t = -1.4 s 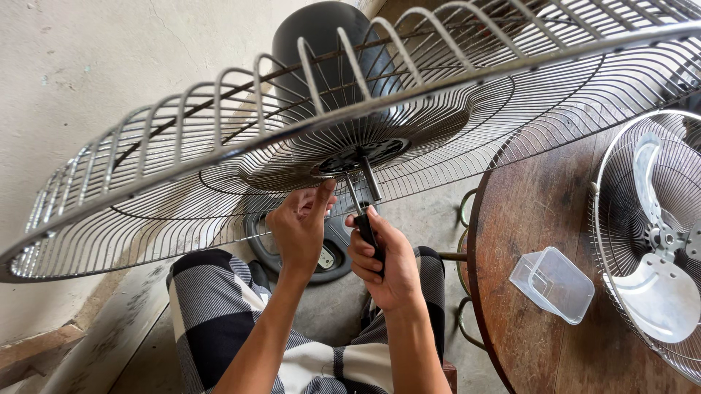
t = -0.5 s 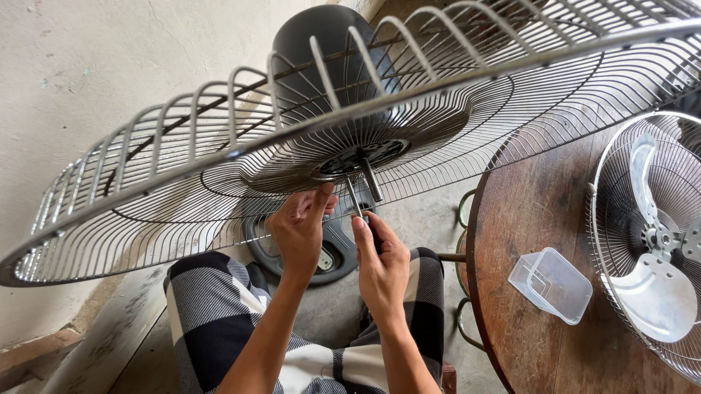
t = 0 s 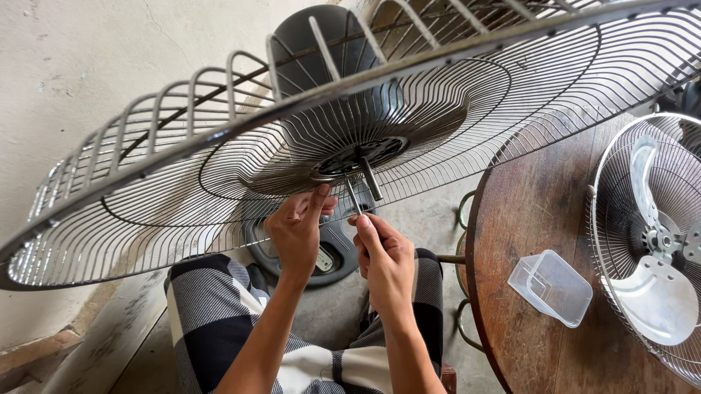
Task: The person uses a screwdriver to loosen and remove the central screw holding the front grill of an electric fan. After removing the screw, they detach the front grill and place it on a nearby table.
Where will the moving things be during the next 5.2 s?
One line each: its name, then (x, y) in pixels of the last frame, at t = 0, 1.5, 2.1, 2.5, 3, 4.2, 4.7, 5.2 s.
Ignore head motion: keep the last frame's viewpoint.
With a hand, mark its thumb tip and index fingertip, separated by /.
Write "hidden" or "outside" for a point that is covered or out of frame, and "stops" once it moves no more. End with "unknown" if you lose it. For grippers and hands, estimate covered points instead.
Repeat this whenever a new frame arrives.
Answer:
right hand: (364, 221)/(350, 219) (373, 215)/(346, 226) (351, 222)/(360, 214) (354, 221)/(364, 209) (360, 219)/(356, 211) (374, 211)/(356, 218) (363, 219)/(374, 216) (367, 218)/(365, 220)

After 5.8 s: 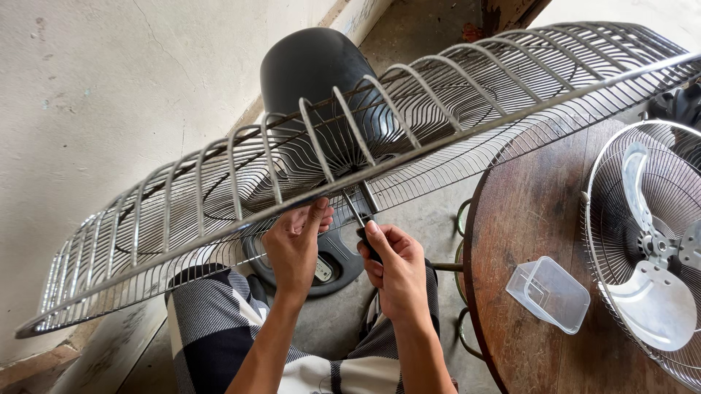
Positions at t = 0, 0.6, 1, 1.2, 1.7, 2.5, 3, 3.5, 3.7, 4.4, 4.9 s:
left hand: (322, 205)/(322, 202) (313, 209)/(325, 202) (309, 209)/(327, 203) (311, 207)/(328, 203) (314, 206)/(330, 201) (317, 206)/(333, 207) (318, 206)/(332, 206) (319, 206)/(333, 203) (319, 204)/(331, 201) (321, 208)/(333, 203) (322, 213)/(328, 217)
right hand: (374, 226)/(365, 235) (371, 228)/(363, 238) (361, 237)/(357, 240) (361, 237)/(356, 237) (365, 238)/(355, 237) (376, 233)/(354, 241) (374, 233)/(350, 240) (360, 238)/(361, 235) (361, 237)/(353, 235) (372, 233)/(351, 246) (376, 230)/(353, 247)

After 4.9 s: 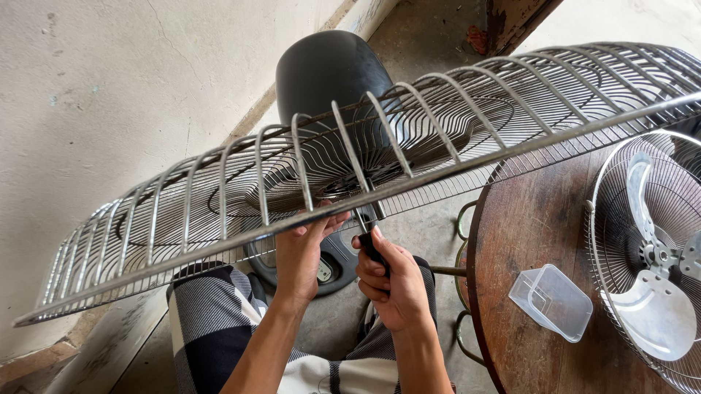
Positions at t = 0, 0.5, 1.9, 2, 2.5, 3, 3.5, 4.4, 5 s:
left hand: (327, 211)/(333, 215) (326, 208)/(332, 209) (324, 208)/(336, 210) (326, 209)/(337, 211) (325, 208)/(335, 211) (325, 211)/(333, 207) (322, 211)/(330, 209) (304, 214)/(334, 204) (310, 220)/(334, 211)
right hand: (381, 230)/(358, 246) (378, 226)/(358, 244) (376, 235)/(355, 242) (376, 235)/(354, 241) (379, 230)/(354, 247) (377, 231)/(348, 247) (361, 241)/(349, 242) (354, 248)/(355, 237) (359, 251)/(362, 235)

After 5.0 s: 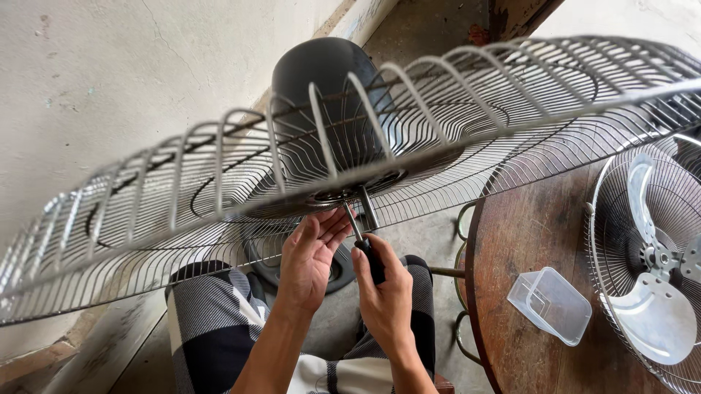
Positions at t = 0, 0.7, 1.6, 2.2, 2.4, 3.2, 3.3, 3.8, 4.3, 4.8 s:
black-handled screwdriver: (365, 245) (358, 250) (359, 249) (361, 247) (360, 246) (361, 247) (362, 248) (365, 262) (366, 254) (366, 251)
left hand: (308, 222)/(332, 213) (315, 216)/(335, 208) (340, 226)/(340, 209) (341, 223)/(346, 215) (339, 225)/(338, 208) (346, 231)/(344, 208) (348, 236)/(344, 206) (347, 234)/(339, 210) (321, 223)/(316, 221) (319, 213)/(315, 207)
right hand: (357, 253)/(360, 237) (363, 246)/(342, 250) (355, 253)/(359, 245) (364, 246)/(352, 251) (370, 240)/(351, 266) (369, 242)/(359, 258) (372, 239)/(359, 255) (369, 261)/(360, 263) (374, 278)/(368, 269) (371, 272)/(372, 257)

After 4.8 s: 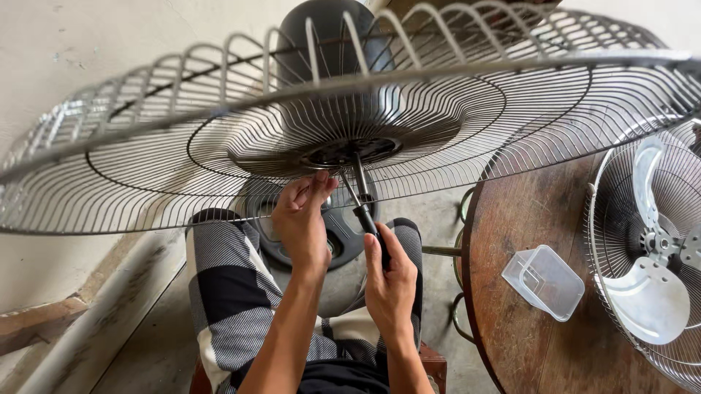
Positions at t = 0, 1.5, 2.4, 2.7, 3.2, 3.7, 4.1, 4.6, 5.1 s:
left hand: (321, 179)/(318, 174) (317, 195)/(316, 193) (290, 204)/(298, 201) (290, 212)/(303, 209) (287, 209)/(303, 205) stops
right hand: (369, 239)/(370, 226) (371, 238)/(368, 235) (360, 237)/(359, 228) (361, 238)/(364, 226) (365, 238)/(363, 227) (370, 237)/(352, 244) (371, 231)/(350, 246) (358, 234)/(353, 233) (363, 231)/(347, 237)

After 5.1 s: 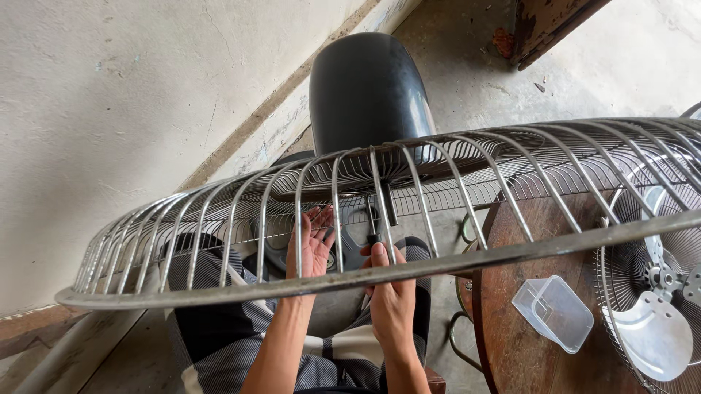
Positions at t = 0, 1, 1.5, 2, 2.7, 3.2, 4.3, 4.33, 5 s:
black-handled screwdriver: (373, 242) (376, 246) (377, 241) (375, 238) (369, 247) (368, 251) (362, 251) (362, 252) (367, 257)
left hand: (302, 217)/(317, 211) (351, 201)/(356, 211) (355, 199)/(360, 210) (354, 201)/(358, 210) (357, 207)/(363, 218) (359, 223)/(361, 220) (358, 224)/(359, 218) (358, 223)/(359, 218) (363, 250)/(369, 236)
right hand: (380, 251)/(362, 254) (389, 243)/(368, 258) (375, 246)/(373, 248) (377, 245)/(369, 248) (383, 243)/(358, 256) (383, 243)/(358, 259) (370, 271)/(354, 267) (370, 271)/(354, 267) (381, 267)/(356, 269)

